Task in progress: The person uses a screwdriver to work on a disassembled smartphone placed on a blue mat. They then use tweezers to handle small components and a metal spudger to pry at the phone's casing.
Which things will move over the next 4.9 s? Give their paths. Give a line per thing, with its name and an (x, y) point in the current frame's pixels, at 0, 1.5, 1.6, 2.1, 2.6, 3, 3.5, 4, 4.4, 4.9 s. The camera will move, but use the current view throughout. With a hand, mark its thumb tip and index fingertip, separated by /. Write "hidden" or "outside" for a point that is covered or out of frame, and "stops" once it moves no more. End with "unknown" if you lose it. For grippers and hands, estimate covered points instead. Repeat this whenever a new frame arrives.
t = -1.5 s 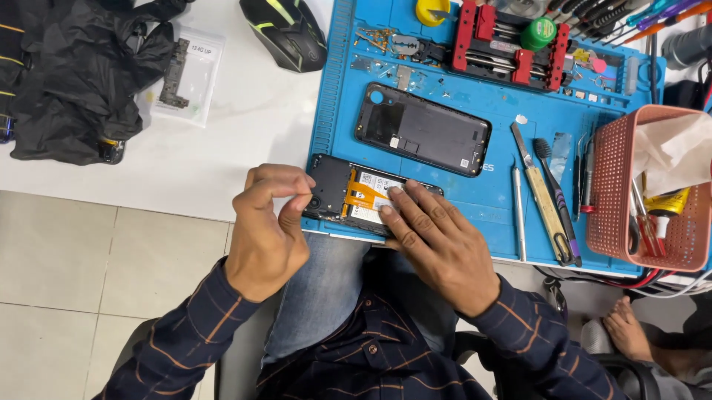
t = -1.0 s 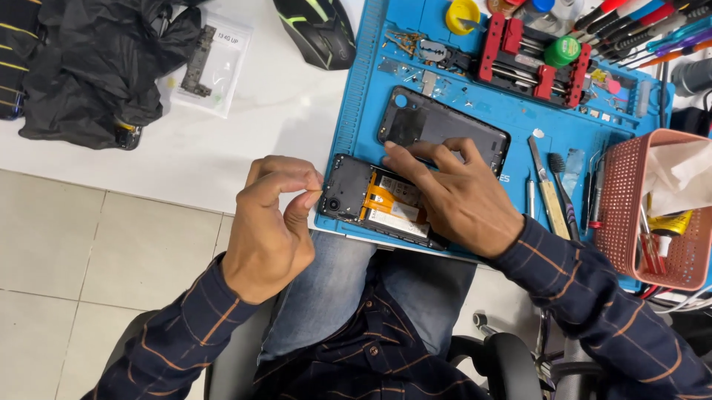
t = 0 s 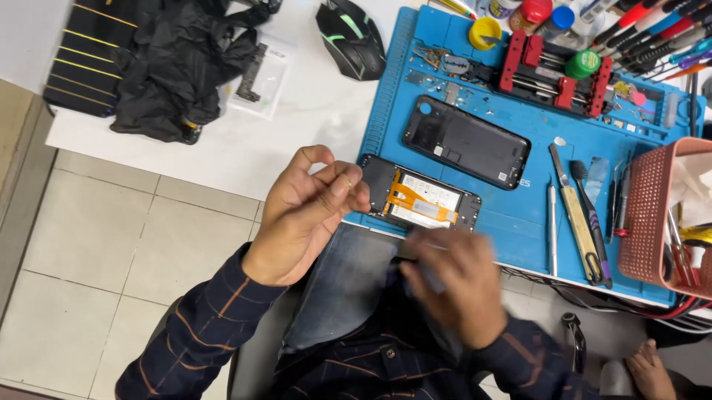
silver precision knife with short blade: (552, 227) (550, 205) (560, 208) (600, 263) (543, 263) (536, 261) (541, 262) (628, 224) (611, 204) (611, 204)
crumpled white tissue: (693, 187) (693, 187) (693, 187) (693, 187) (693, 187) (693, 187) (693, 187) (693, 187) (693, 187) (704, 170)
left hand: (347, 187)/(331, 169) (469, 216)/(489, 204) (466, 215)/(481, 206) (472, 218)/(473, 214) (462, 230)/(471, 224) (470, 212)/(449, 181) (475, 207)/(446, 173) (493, 210)/(458, 171) (498, 219)/(459, 174) (502, 223)/(459, 177)
right hand: (403, 266)/(412, 245) (551, 220)/(565, 222) (559, 217)/(572, 223) (602, 258)/(592, 246) (513, 250)/(508, 236) (507, 247)/(505, 238) (511, 247)/(509, 240) (645, 221)/(630, 195) outside outside

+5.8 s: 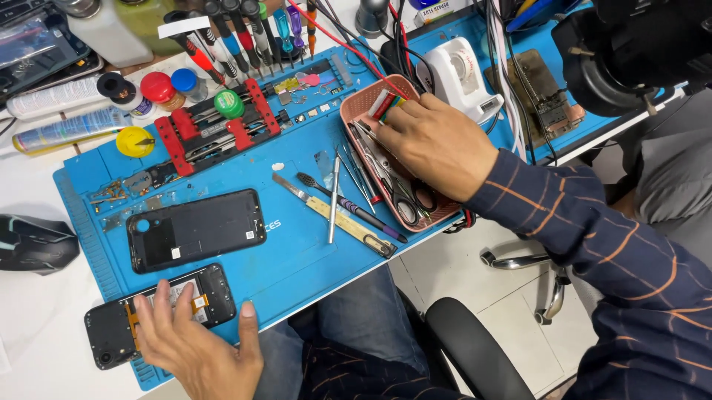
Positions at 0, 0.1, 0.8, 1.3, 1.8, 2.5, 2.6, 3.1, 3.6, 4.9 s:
left hand: (244, 303)/(191, 290) (244, 305)/(190, 291) (243, 306)/(191, 290) (245, 304)/(194, 290) (246, 304)/(193, 287) (242, 309)/(190, 289) (240, 311)/(189, 291) (237, 317)/(190, 295) (226, 327)/(185, 300) (220, 310)/(194, 285)
right hand: (393, 139)/(394, 139) (397, 136)/(383, 128) (375, 113)/(401, 119) (378, 157)/(380, 126) (378, 153)/(384, 139) (387, 161)/(390, 157) (386, 160)/(392, 161) (390, 159)/(399, 153) (406, 150)/(408, 147) (274, 324)/(275, 315)

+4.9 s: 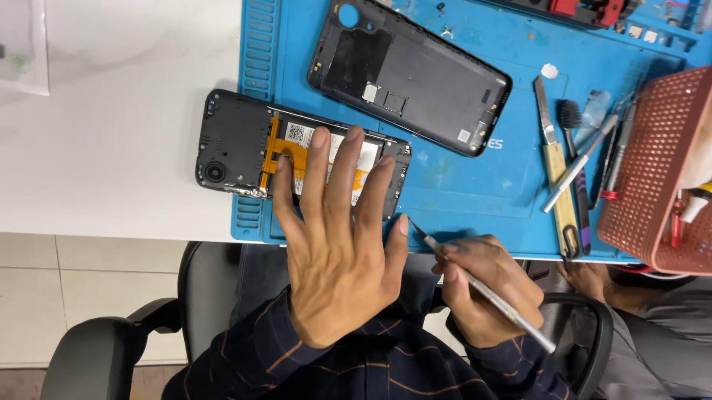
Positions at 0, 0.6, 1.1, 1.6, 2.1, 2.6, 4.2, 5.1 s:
left hand: (404, 214)/(390, 160) (409, 213)/(388, 164) (415, 203)/(380, 141) (412, 203)/(382, 142) (414, 205)/(383, 142) (412, 205)/(385, 143) (521, 303)/(519, 226) (479, 267)/(481, 176)

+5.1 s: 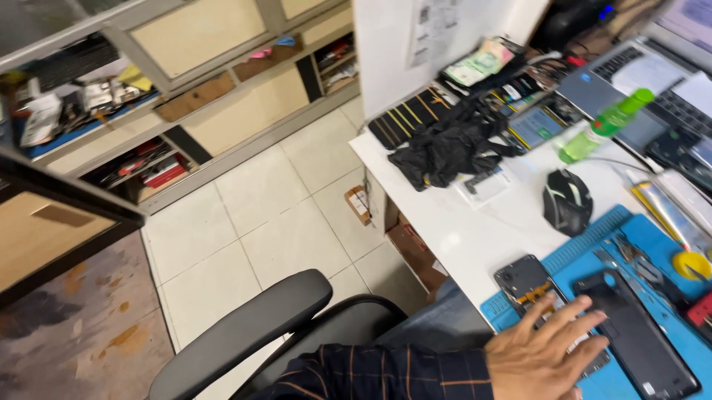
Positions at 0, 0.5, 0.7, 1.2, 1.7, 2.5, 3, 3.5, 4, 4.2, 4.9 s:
left hand: outside/(600, 339) (572, 371)/(575, 315) (575, 364)/(578, 309) (575, 364)/(579, 309) (574, 364)/(579, 309) (571, 364)/(575, 308) (566, 359)/(573, 308) stops

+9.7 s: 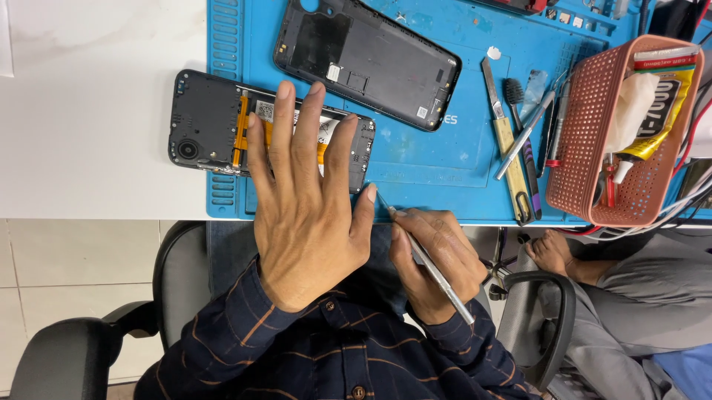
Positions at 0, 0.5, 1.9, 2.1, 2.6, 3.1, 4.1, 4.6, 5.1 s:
silver precision knife with pointed dark blade: (427, 260) (427, 259) (434, 259) (431, 258) (432, 257) (434, 257) (437, 254) (442, 252) (461, 243)
left hand: (374, 183)/(352, 117) (374, 184)/(353, 118) (374, 185)/(353, 118) (374, 183)/(352, 117) (375, 178)/(351, 118) (373, 179)/(350, 118) (389, 168)/(349, 116) stops
right hand: (396, 226)/(397, 217) (395, 227)/(396, 217) (400, 223)/(400, 217) (398, 224)/(400, 216) (399, 226)/(400, 217) (401, 224)/(403, 215) (402, 223)/(403, 215) (405, 222)/(406, 213) (419, 214)/(415, 209)

